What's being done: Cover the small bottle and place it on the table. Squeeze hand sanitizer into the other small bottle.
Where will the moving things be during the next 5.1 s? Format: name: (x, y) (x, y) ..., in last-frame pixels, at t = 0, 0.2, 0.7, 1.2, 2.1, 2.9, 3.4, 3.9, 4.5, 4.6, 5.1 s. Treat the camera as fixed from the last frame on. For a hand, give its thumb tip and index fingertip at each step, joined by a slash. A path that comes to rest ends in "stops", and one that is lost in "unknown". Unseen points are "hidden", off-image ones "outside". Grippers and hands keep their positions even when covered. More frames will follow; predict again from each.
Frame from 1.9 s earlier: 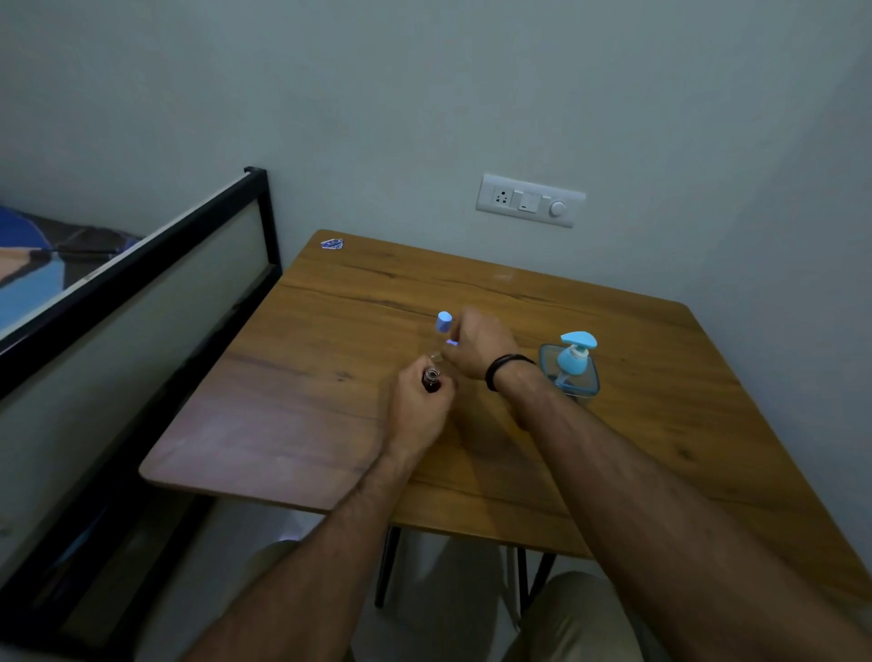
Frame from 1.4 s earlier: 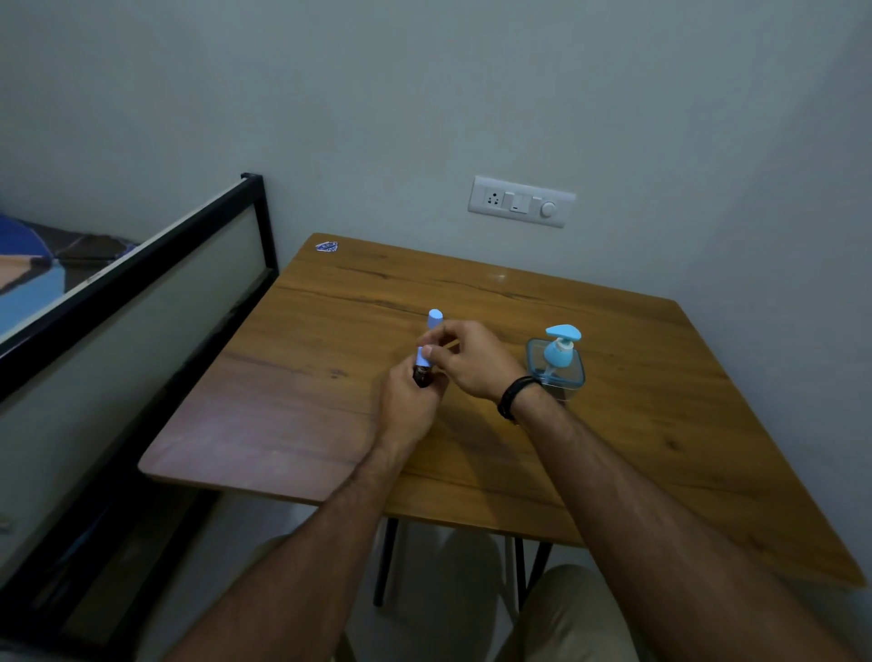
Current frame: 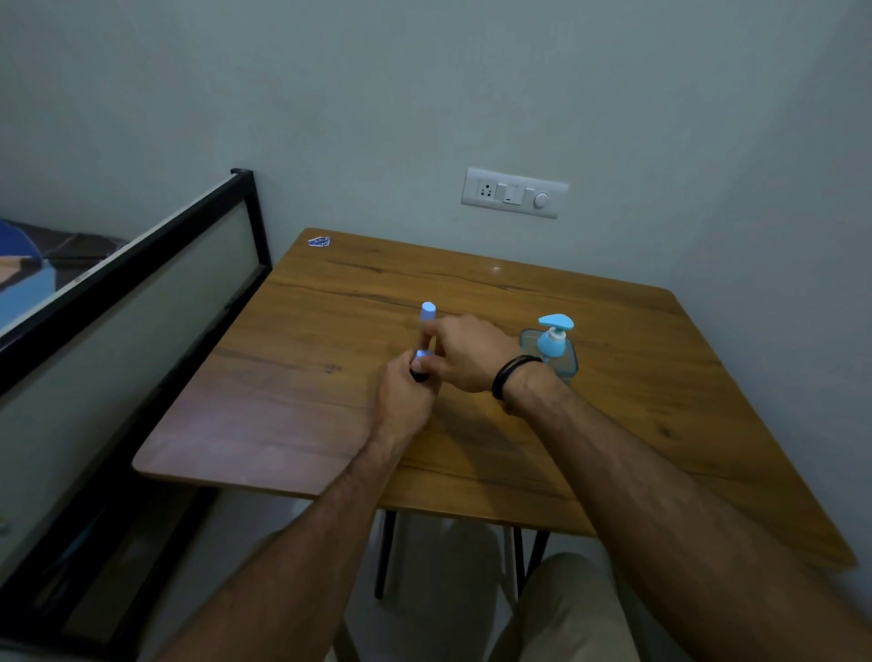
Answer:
small bottle of amber liquid: (418, 374) (416, 376) (418, 363) (453, 333) hidden hidden hidden hidden (461, 330) stops
small blue cap: (421, 356) (421, 354) (442, 329) (461, 307) stops
small clear bottle: (425, 332) (425, 332) (425, 332) (425, 332) (408, 356) (412, 356) (407, 355) (400, 351) (512, 335) (524, 332) (530, 340)
small blue cap: (428, 311) (428, 311) (428, 311) (428, 311) (414, 339) (421, 339) (434, 312) (431, 367) (438, 363) stops
sanitizer bottle with blue pump: (549, 360) (549, 360) (549, 360) (549, 360) (549, 360) (549, 360) (549, 360) (549, 360) (546, 372) (549, 376) (549, 381)
left hand: (436, 370)/(434, 379) (429, 376)/(436, 376) (440, 368)/(415, 349) (427, 366)/(405, 338) (421, 356)/(419, 357) (425, 359)/(422, 355) (417, 351)/(415, 357) (414, 353)/(414, 352) (529, 322)/(512, 343) (534, 322)/(521, 335) (523, 330)/(526, 345)
right hand: (412, 359)/(424, 349) (403, 354)/(422, 353) (431, 332)/(433, 333) (461, 320)/(464, 296) (418, 341)/(417, 338) (423, 346)/(416, 340) (430, 310)/(436, 304) (434, 342)/(435, 324) (542, 262)/(528, 314) (550, 253)/(526, 314) (536, 267)/(520, 322)

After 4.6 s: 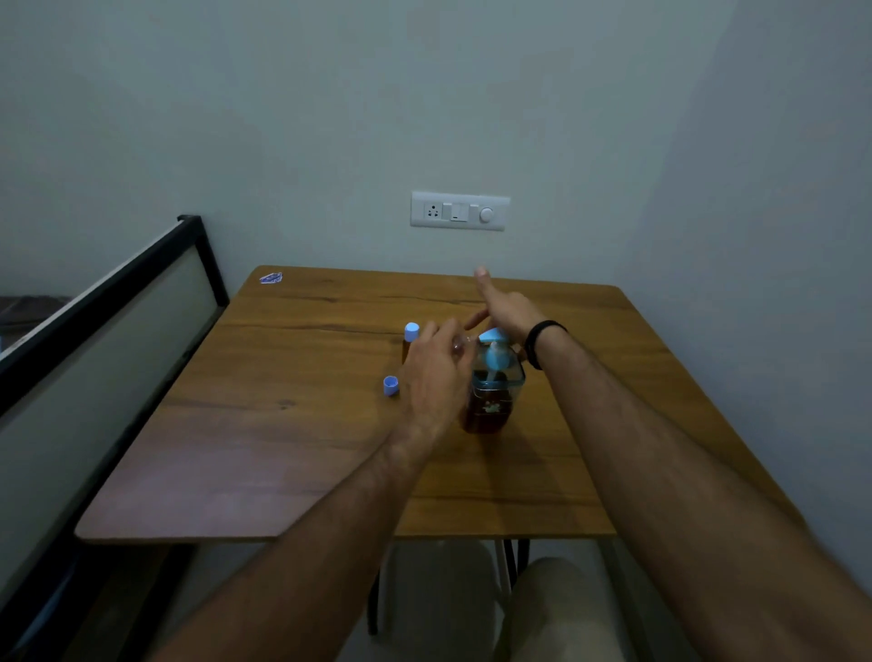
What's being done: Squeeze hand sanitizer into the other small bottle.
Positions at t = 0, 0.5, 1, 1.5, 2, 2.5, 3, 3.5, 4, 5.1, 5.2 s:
right hand: (479, 268)/(467, 327) (470, 282)/(464, 336) (468, 280)/(463, 338) (462, 281)/(467, 337) (456, 291)/(466, 326) (454, 303)/(470, 333) (451, 303)/(469, 337) (449, 293)/(465, 328) (453, 299)/(466, 334) stops

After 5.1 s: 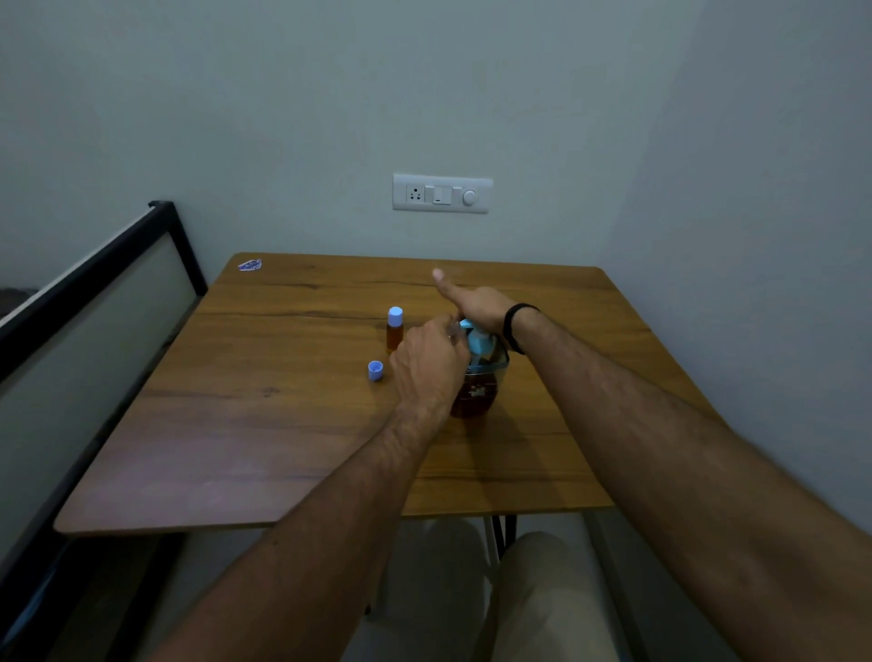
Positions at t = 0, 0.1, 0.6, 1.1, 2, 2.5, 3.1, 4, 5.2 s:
right hand: (435, 274)/(447, 317) (441, 278)/(452, 322) (435, 274)/(453, 315) (431, 273)/(453, 305) stops

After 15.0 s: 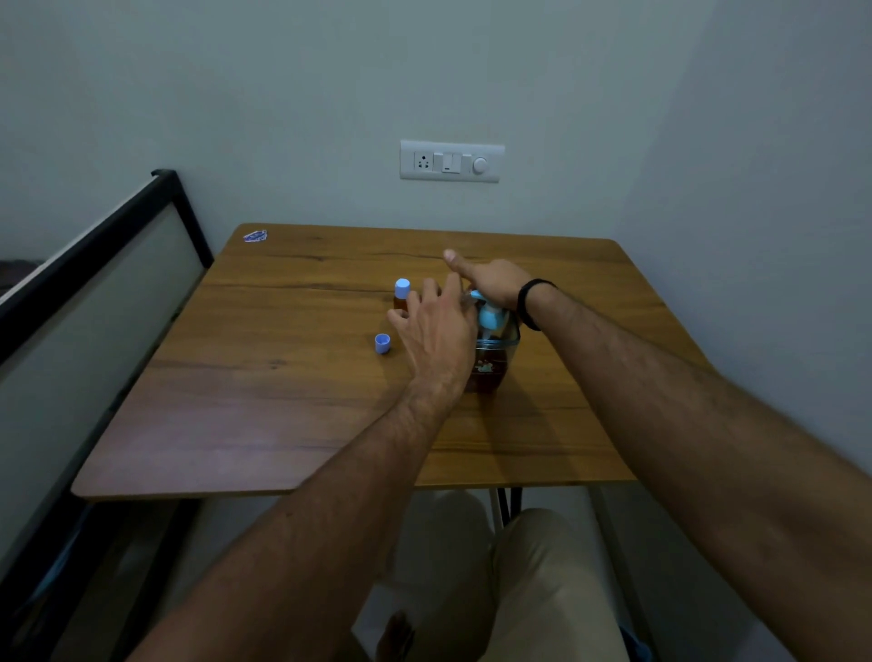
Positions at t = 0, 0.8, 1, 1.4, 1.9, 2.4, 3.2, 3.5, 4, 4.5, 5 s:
right hand: (445, 248)/(467, 280) (450, 246)/(466, 282) (446, 238)/(465, 282) (451, 240)/(465, 280) (453, 227)/(460, 286) (454, 231)/(462, 291) (456, 229)/(460, 292) (458, 226)/(459, 292) (452, 232)/(459, 291) (455, 229)/(460, 291) (448, 231)/(461, 287)

